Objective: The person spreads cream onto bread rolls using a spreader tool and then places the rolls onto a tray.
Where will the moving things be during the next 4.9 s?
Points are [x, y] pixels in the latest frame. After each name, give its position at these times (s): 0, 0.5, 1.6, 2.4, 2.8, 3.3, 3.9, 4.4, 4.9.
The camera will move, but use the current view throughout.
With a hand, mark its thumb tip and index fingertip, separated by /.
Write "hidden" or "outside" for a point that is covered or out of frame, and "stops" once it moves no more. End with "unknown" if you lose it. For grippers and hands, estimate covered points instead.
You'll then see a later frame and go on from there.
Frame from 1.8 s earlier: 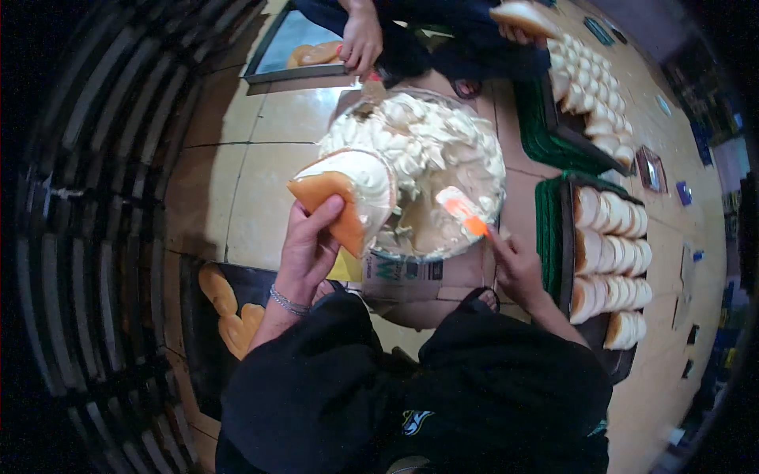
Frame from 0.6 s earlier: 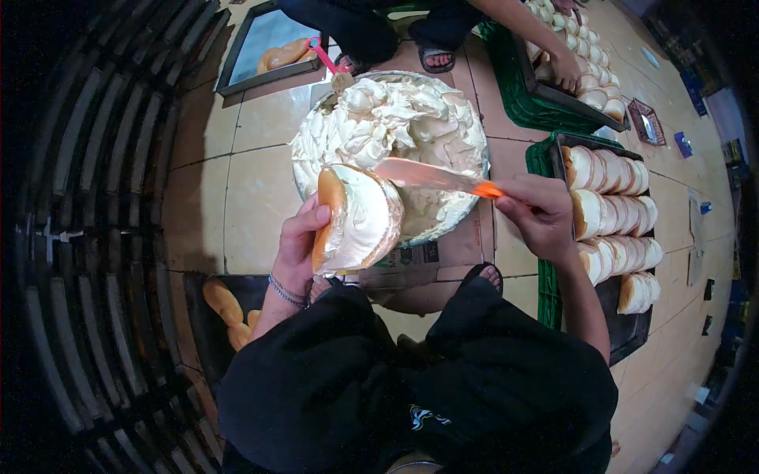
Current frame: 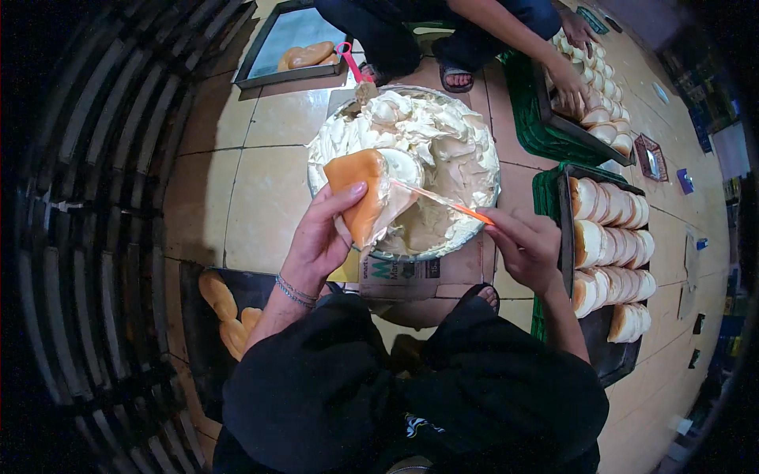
orange-handled spreader: [448, 203] [420, 209] hidden [479, 196] stops
cream-filled bread roll: [372, 193] [358, 175] [381, 182] [614, 329] [617, 322] hidden hidden hidden hidden
sliced oval bread roll: [251, 319] [251, 319] [251, 319] [251, 319] [251, 319] [251, 319] [251, 319] [251, 319] [270, 305]
left hand: [355, 186]/[366, 170] [331, 166]/[360, 156] [363, 191]/[361, 165] [422, 257]/[436, 214] [273, 230]/[274, 204] [243, 355]/[233, 364] [232, 358]/[232, 363] [230, 347]/[234, 339] [238, 349]/[241, 340]
right hand: [486, 232]/[482, 211] [453, 244]/[449, 225] [468, 189]/[482, 155] [604, 336]/[636, 338] [608, 329]/[636, 335] [645, 282]/[666, 284] [596, 123]/[595, 84] [251, 307]/[269, 288] [253, 304]/[255, 302]

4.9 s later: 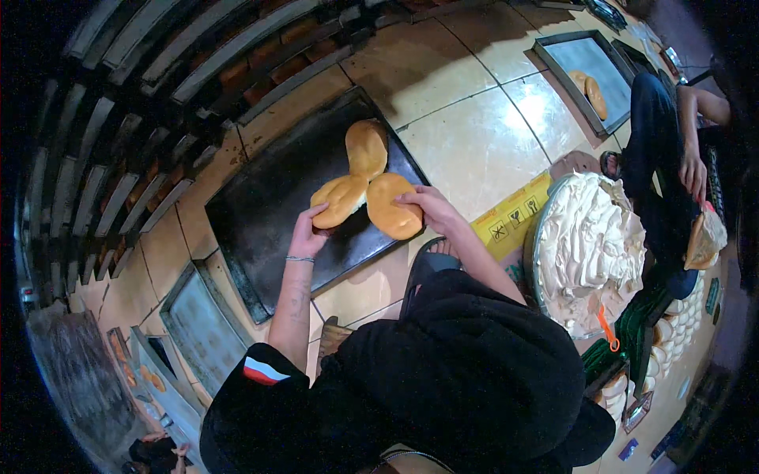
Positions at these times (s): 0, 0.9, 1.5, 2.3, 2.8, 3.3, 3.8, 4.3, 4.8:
sliced oval bread roll: [394, 206] [631, 178] [707, 270] [698, 348] [689, 319] [679, 298] [672, 290] stops
left hand: [324, 202]/[330, 196] [586, 150]/[582, 121] [692, 179]/[699, 172] [691, 341]/[708, 286] [664, 300]/[674, 265] [660, 279]/[660, 265] [655, 264]/[656, 255] [652, 279]/[655, 261] [653, 281]/[654, 264]
right hand: [399, 196]/[394, 193] [632, 205]/[654, 156] [684, 282]/[701, 254] [664, 346]/[690, 316] [666, 340]/[682, 312] [666, 320]/[666, 297] [648, 313]/[658, 292] [660, 310]/[666, 289] [651, 310]/[667, 284]

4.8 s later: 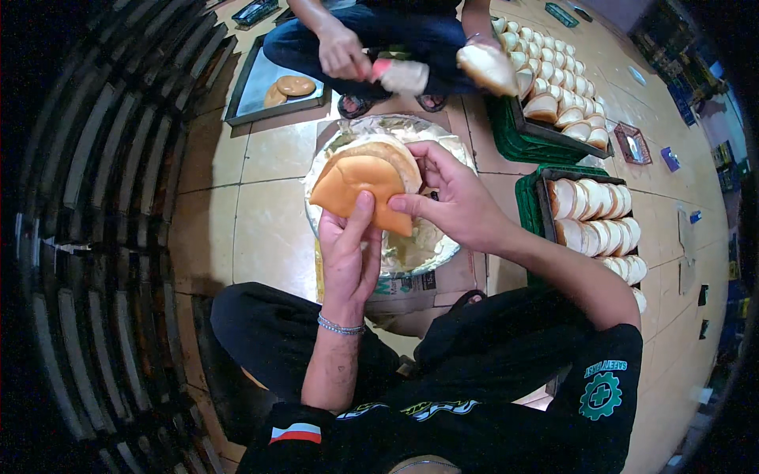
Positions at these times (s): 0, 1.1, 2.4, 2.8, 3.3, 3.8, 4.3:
orange-handled spreader: hidden [460, 228] [443, 227] [478, 142] [435, 175] [475, 128] [407, 178]
sliced oval bread roll: [365, 185] [301, 196] [291, 199] [342, 196] [379, 207] [364, 197] [340, 198]
left hand: [357, 195]/[357, 172] [261, 212]/[273, 187] [255, 213]/[267, 190] [299, 199]/[322, 179] [337, 195]/[366, 169] [338, 199]/[349, 179] [327, 194]/[338, 177]
right hand: [396, 203]/[393, 155] [476, 225]/[483, 222] [459, 230]/[462, 242] [495, 162]/[479, 163] [474, 182]/[456, 157] [513, 146]/[498, 128] [464, 206]/[436, 179]

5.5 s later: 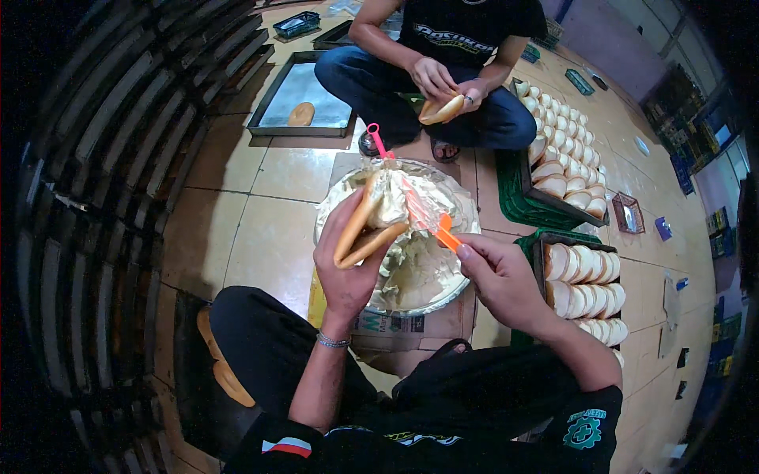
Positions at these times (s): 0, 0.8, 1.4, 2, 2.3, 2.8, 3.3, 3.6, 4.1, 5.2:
orange-handled spreader: [433, 223] [462, 181] [441, 238] [447, 221] [444, 228] [403, 253] [442, 238] [447, 198] [429, 218] [426, 217]
sliced oval bread roll: [370, 222] [374, 224] [382, 259] [397, 266] [380, 250] [350, 226] [347, 228] [375, 228] [371, 227] [362, 218]
left hand: [391, 233]/[359, 193] [385, 239]/[372, 211] [346, 241]/[378, 221] [370, 258]/[388, 235] [363, 234]/[377, 221] [327, 213]/[348, 201] [341, 219]/[345, 204] [377, 239]/[366, 206] [393, 234]/[357, 194] [377, 222]/[351, 192]
right hand: [461, 249]/[450, 247] [498, 224]/[490, 208] [493, 236]/[469, 222] [517, 224]/[493, 210] [507, 239]/[484, 224] [462, 274]/[440, 253] [474, 263]/[457, 244] [475, 233]/[467, 216] [459, 254]/[440, 246] [463, 262]/[456, 244]

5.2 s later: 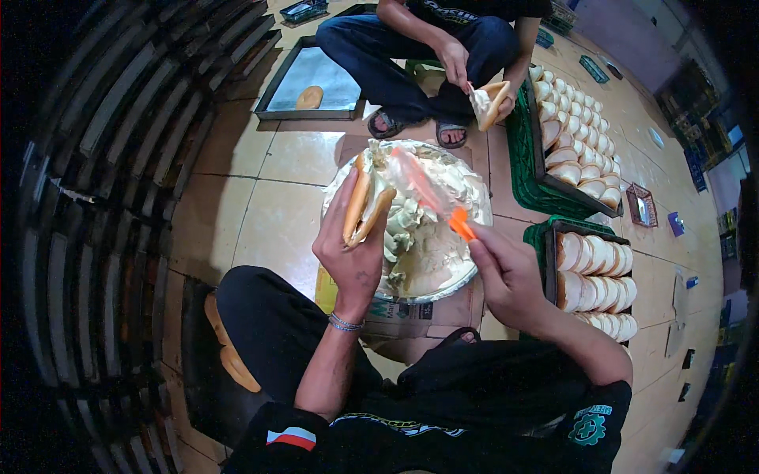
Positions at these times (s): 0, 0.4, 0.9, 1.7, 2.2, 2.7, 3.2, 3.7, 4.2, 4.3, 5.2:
orange-handled spreader: [436, 199] [424, 191] [449, 197] [393, 247] [459, 167] [430, 207] [492, 225] [507, 288] [502, 259] [469, 236] [479, 233]
sliced oval bread roll: [369, 199] [379, 206] [351, 203] [360, 206] [376, 208] [380, 220] [357, 209] [332, 207] [373, 231] [387, 230] [585, 375]
left hand: [385, 204]/[357, 172] [404, 208]/[363, 178] [380, 203]/[329, 179] [374, 209]/[345, 174] [398, 214]/[370, 176] [389, 224]/[378, 186] [380, 221]/[362, 188] [314, 212]/[327, 195] [352, 230]/[362, 214] [375, 237]/[380, 213] [460, 272]/[456, 247]
right hand: [474, 248]/[467, 228] [456, 246]/[449, 205] [482, 253]/[467, 216] [453, 298]/[430, 261] [491, 222]/[483, 202] [476, 247]/[468, 228] [510, 253]/[502, 232] [513, 314]/[513, 304] [521, 274]/[524, 272] [486, 240]/[492, 234] [572, 386]/[610, 377]

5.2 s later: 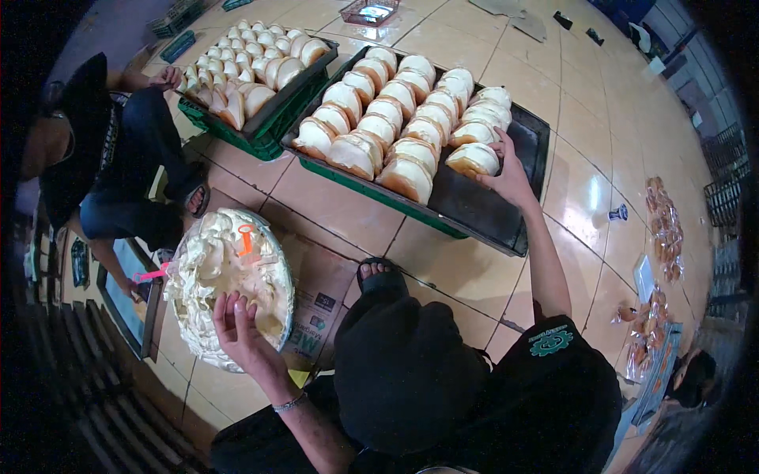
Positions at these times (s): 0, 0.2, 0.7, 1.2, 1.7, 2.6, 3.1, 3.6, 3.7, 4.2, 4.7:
orange-handled spreader: [245, 242] [245, 242] [245, 242] [245, 242] [245, 242] [245, 242] [245, 242] [245, 242] [245, 242] [246, 235] [254, 228]
sliced oval bread roll: [473, 160] [467, 157] [464, 155] [420, 196] hidden hidden hidden hidden hidden hidden hidden
sliced oval bread roll: hidden hidden hidden [336, 460] [203, 473] [182, 358] [169, 353] [157, 364] [146, 379] [187, 382] [193, 368]
sliced oval bread roll: [280, 473] [280, 473] [280, 473] [280, 473] outside [259, 382] stops
left hand: [240, 305]/[226, 293] [193, 378]/[178, 368] [270, 464]/[278, 465] [330, 451]/[331, 447] outside [169, 409]/[153, 388] [168, 417]/[152, 390] [145, 394]/[140, 379] [140, 406]/[136, 392] [172, 410]/[167, 394] [173, 393]/[171, 379]
right hand: [479, 179]/[495, 128] [475, 173]/[489, 128] [476, 166]/[500, 124] [343, 117]/[333, 63] [204, 431]/[144, 403] [204, 366]/[165, 387] [164, 371]/[157, 362] [154, 366]/[145, 341] [160, 328]/[150, 307] [255, 204]/[255, 206] [261, 210]/[262, 207]

